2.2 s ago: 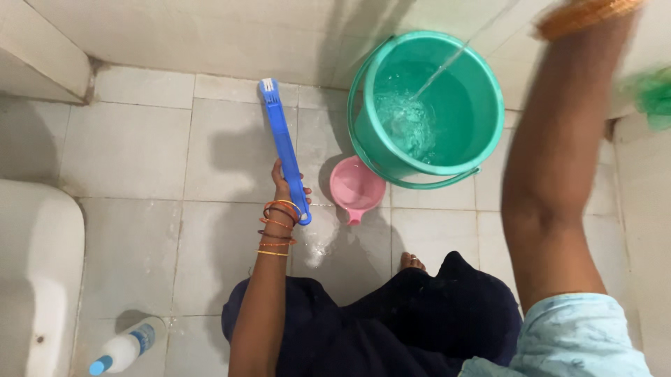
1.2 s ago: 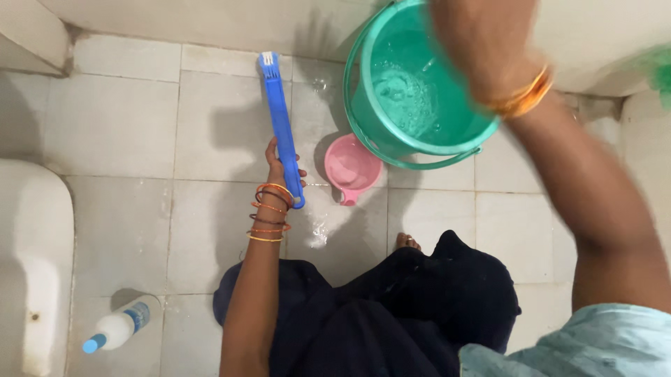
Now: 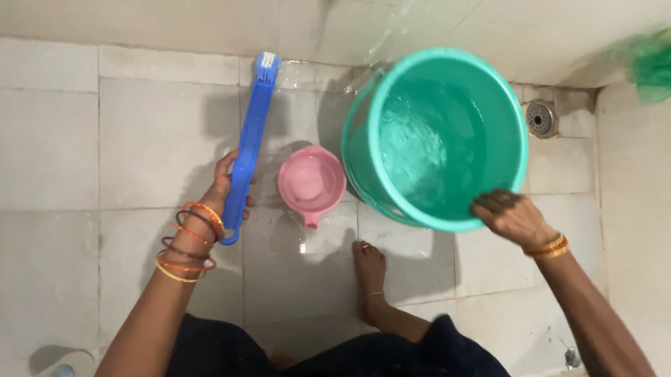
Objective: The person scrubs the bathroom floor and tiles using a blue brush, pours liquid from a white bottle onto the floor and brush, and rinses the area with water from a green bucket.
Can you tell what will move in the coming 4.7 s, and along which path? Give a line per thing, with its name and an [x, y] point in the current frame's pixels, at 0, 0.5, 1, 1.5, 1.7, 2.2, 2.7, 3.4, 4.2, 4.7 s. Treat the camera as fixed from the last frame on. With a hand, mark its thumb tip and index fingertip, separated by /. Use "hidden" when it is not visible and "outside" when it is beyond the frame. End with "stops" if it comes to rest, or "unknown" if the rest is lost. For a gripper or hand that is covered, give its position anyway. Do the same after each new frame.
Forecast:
blue scrub brush: [250, 145] [266, 160] [296, 159] [353, 155] [382, 166] [445, 179] [459, 187] [446, 203] [406, 203] [396, 244]
green bucket: [438, 141] [534, 263] [568, 319] [570, 321] [603, 325] [639, 305] stops
pink plastic mug: [311, 181] [311, 181] [311, 181] [311, 181] [311, 181] [311, 181] [311, 181] [314, 202] [227, 225] [142, 237]
left hand: [237, 166]/[238, 152] [243, 188]/[255, 184] [272, 200]/[278, 176] [324, 177]/[331, 184] [353, 198]/[357, 178] [396, 236]/[417, 197] [368, 220]/[391, 199] [264, 221]/[278, 218] [259, 209]/[270, 190] [256, 230]/[283, 197]
right hand: [485, 210]/[477, 206] [601, 337]/[583, 310] [548, 329]/[560, 323] [519, 342]/[533, 344] [554, 341]/[570, 350] [479, 238]/[510, 231] [450, 178]/[467, 180] [448, 222]/[461, 207] [423, 221]/[426, 199] [420, 252]/[423, 227]

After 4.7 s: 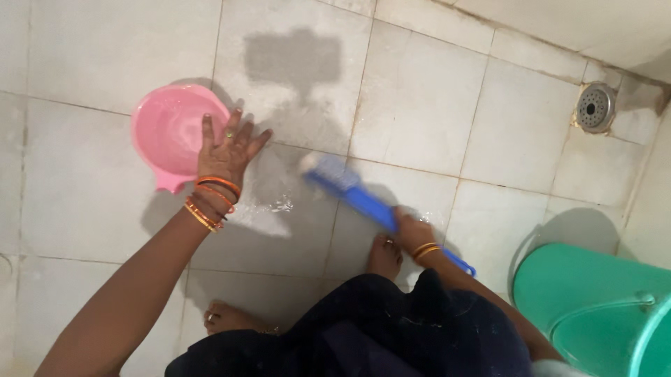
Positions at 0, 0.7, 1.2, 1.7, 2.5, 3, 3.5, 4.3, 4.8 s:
blue scrub brush: [377, 212] [467, 167] [375, 174] [358, 203] [490, 134] [425, 107] [322, 84] [293, 92] [423, 163]
left hand: [232, 156]/[268, 127] [173, 135]/[208, 85] [222, 129]/[252, 90] [211, 147]/[239, 105] [164, 163]/[188, 122] [425, 252]/[447, 245] [492, 299]/[519, 296] [443, 305]/[445, 308] [265, 126]/[259, 81]
right hand: [400, 224]/[409, 200] [459, 184]/[485, 171] [385, 194]/[399, 168] [375, 202]/[380, 176] [464, 153]/[491, 143] [413, 146]/[430, 129] [351, 116]/[351, 92] [328, 119]/[321, 95] [425, 188]/[435, 174]

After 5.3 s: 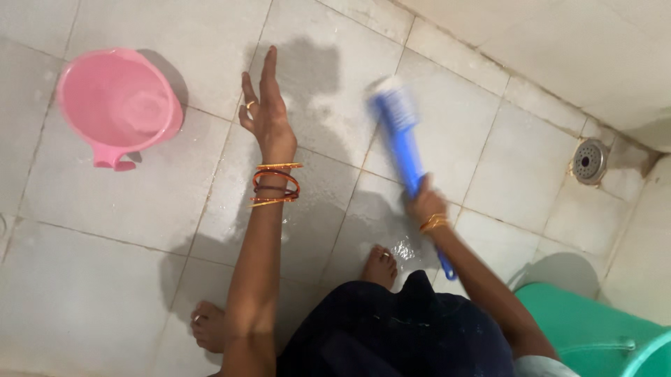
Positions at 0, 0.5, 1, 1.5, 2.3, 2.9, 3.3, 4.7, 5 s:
blue scrub brush: [412, 173] [403, 165] [421, 116] [386, 62] [388, 52] [369, 53] [503, 131] [450, 196] [475, 211]
left hand: [279, 93]/[272, 51] [263, 92]/[246, 47] [221, 85]/[196, 46] [239, 92]/[227, 46] [334, 80]/[334, 49] [341, 95]/[345, 58] [337, 96]/[341, 63] [347, 84]/[342, 45] [348, 88]/[341, 41]
right hand: [413, 196]/[427, 176] [402, 189]/[415, 168] [404, 140]/[428, 122] [405, 92]/[411, 75] [411, 84]/[416, 62] [394, 85]/[398, 63] [500, 151]/[511, 139] [453, 215]/[464, 205] [470, 223]/[485, 217]

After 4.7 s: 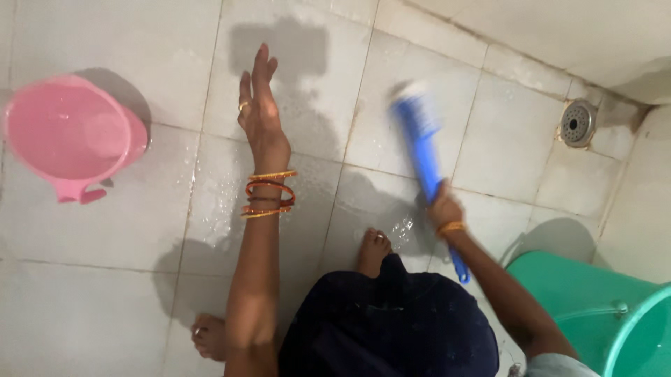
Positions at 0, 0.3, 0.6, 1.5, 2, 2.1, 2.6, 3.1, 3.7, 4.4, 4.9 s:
blue scrub brush: [430, 178] [457, 190] [361, 215] [469, 160] [449, 132] [409, 140] [393, 100] [392, 86] [402, 54] [512, 37] [520, 23]
left hand: [264, 93]/[261, 46] [263, 99]/[256, 43] [262, 96]/[255, 43] [245, 94]/[235, 46] [269, 119]/[276, 70] [263, 127]/[275, 79] [230, 124]/[240, 70] [255, 124]/[267, 70] [300, 129]/[313, 84] [284, 131]/[293, 89] [279, 131]/[291, 85]
right hand: [435, 197]/[446, 186] [453, 204]/[469, 195] [374, 228]/[378, 210] [449, 179]/[470, 170] [428, 156]/[449, 140] [404, 169]/[413, 151] [382, 128]/[404, 106] [385, 98]/[396, 90] [388, 76]/[401, 70] [467, 34]/[490, 25] [474, 17]/[499, 5]

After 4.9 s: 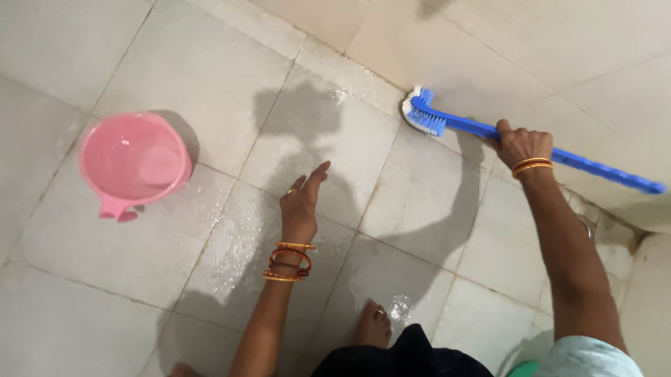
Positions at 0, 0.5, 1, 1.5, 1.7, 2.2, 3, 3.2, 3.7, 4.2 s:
blue scrub brush: [526, 145] [494, 117] [476, 85] [457, 71] [524, 37] [498, 4] [448, 10] [484, 34] [470, 21] [501, 100]
left hand: [308, 200]/[328, 163] [320, 188]/[335, 158] [245, 199]/[258, 159] [120, 210]/[109, 174] [115, 226]/[94, 177] [74, 254]/[96, 191] [147, 205]/[149, 172] [160, 221]/[174, 177] [168, 211]/[179, 180] [167, 212]/[180, 178]
right hand: [487, 133]/[509, 128] [462, 111]/[486, 97] [443, 75]/[467, 55] [420, 68]/[442, 43] outside outside [420, 18]/[446, 0] [461, 40]/[491, 33] [445, 30]/[478, 16] [476, 100]/[508, 94]

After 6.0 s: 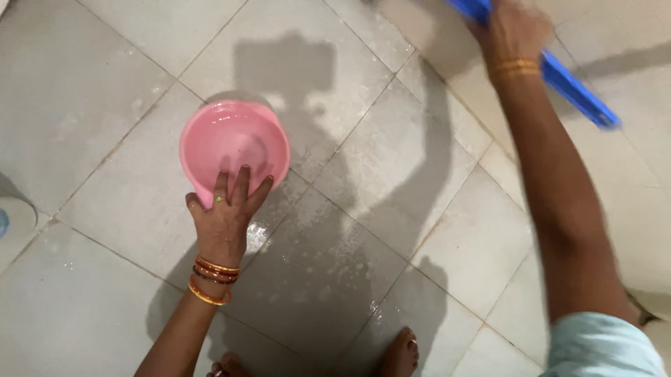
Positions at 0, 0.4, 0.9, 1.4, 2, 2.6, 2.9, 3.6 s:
blue scrub brush: [508, 31] [490, 73] [430, 31] [558, 148] [556, 103] [448, 126] [400, 211] [376, 245]
left hand: [239, 202]/[264, 171] [233, 205]/[262, 171] [232, 199]/[257, 167] [212, 230]/[235, 195] [144, 274]/[136, 247] [76, 307]/[26, 279] outside unknown
right hand: [480, 43]/[510, 32] [460, 73]/[497, 63] [436, 45]/[445, 47] [543, 135]/[561, 139] [539, 97]/[561, 97] [452, 145]/[465, 147] [396, 230]/[414, 217] [363, 269]/[384, 258]

